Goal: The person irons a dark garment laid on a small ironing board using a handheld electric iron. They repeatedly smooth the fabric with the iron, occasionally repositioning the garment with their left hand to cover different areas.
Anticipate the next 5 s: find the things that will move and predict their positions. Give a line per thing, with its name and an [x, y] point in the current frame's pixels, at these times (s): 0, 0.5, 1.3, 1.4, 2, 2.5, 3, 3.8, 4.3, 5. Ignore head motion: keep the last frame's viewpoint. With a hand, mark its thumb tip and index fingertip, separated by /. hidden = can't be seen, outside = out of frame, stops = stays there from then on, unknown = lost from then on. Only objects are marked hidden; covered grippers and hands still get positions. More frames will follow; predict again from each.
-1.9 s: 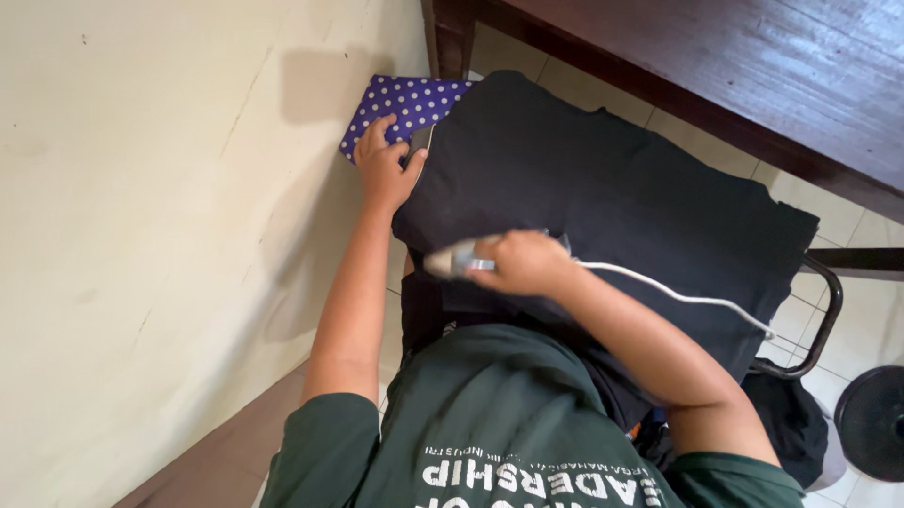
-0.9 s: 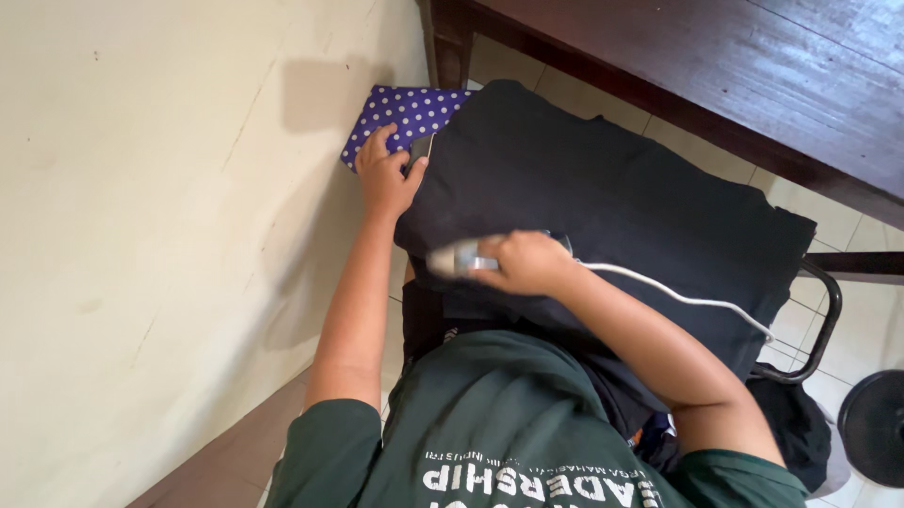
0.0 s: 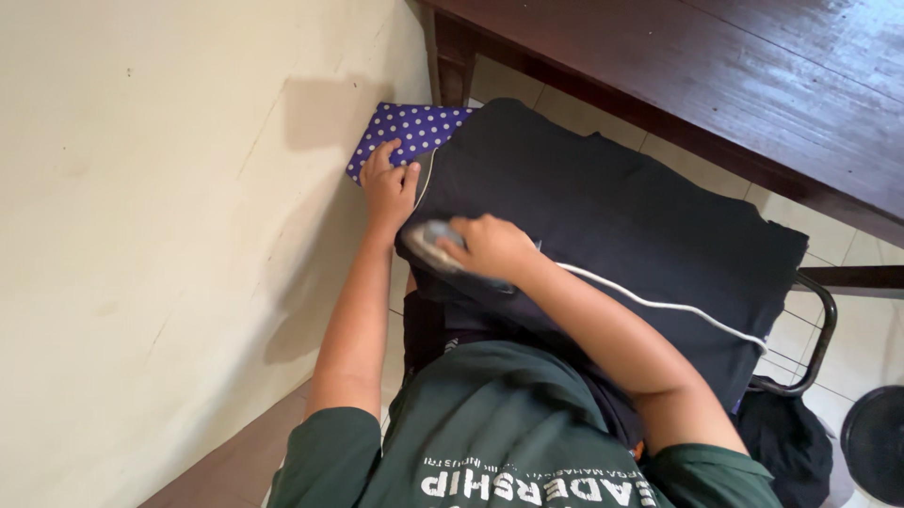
electric iron with white cord: [472, 254] [502, 258] [497, 228] [497, 238] [486, 198] [519, 186] [547, 196] [535, 189] [532, 173] [523, 174]
left hand: [417, 168]/[408, 181] [417, 167]/[409, 175] [418, 166]/[409, 176] [418, 165]/[410, 176] [418, 168]/[408, 179] [418, 168]/[407, 179] [469, 158]/[466, 139] [489, 169]/[463, 123] [491, 168]/[461, 122] [489, 169]/[455, 119]
right hand: [441, 243]/[456, 235] [474, 269]/[481, 249] [476, 219]/[486, 211] [473, 239]/[480, 226] [467, 172]/[483, 174] [503, 150]/[519, 157] [536, 173]/[552, 177] [522, 160]/[535, 164] [518, 141]/[532, 147] [501, 152]/[511, 153]

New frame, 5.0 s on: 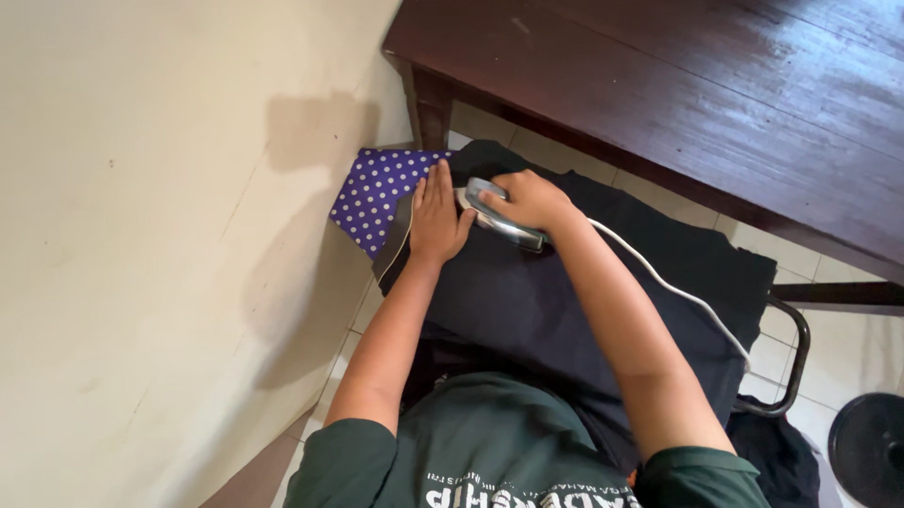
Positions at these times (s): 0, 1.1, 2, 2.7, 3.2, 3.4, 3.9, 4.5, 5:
electric iron with white cord: [507, 213] [569, 193] [511, 281] [505, 326] [503, 317] [508, 298] [520, 297] [562, 318] [544, 337]
left hand: [475, 208]/[440, 163] [478, 209]/[462, 171] [474, 225]/[476, 214] [457, 262]/[480, 250] [446, 257]/[478, 245] [445, 255]/[478, 246] [454, 257]/[478, 246] [477, 268]/[482, 250] [505, 260]/[497, 237]
right hand: [485, 193]/[495, 193] [563, 151]/[579, 166] [503, 260]/[519, 265] [482, 349]/[491, 330] [477, 328]/[492, 320] [479, 293]/[497, 294] [496, 289]/[508, 287] [534, 330]/[543, 316] [523, 357]/[534, 344]

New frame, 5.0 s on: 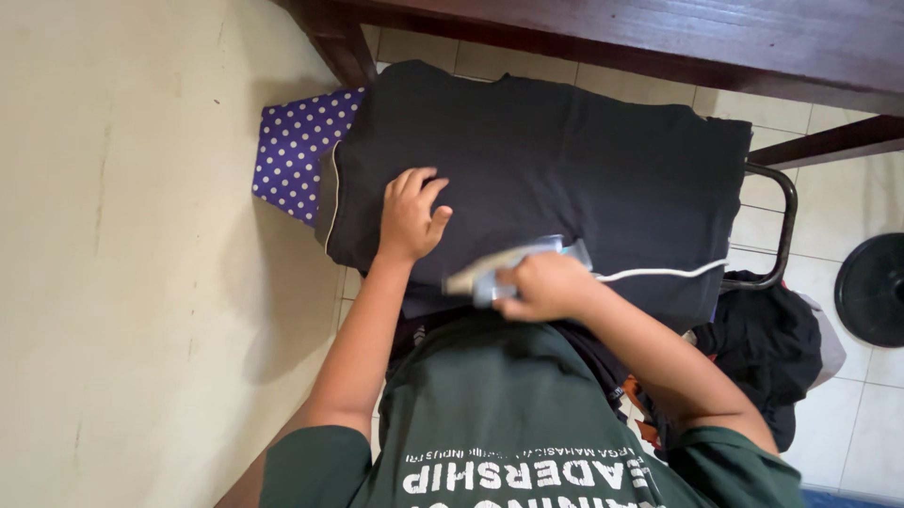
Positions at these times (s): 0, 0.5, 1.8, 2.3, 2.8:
electric iron with white cord: [518, 275] [513, 280] [523, 197] [506, 190] [492, 183]
left hand: [452, 207]/[444, 182] [439, 206]/[446, 180] [438, 205]/[445, 178] [439, 208]/[436, 162] [445, 209]/[423, 154]
right hand: [499, 302]/[510, 285] [494, 310]/[497, 287] [506, 187]/[524, 186] [486, 178]/[502, 178] [468, 169]/[486, 167]

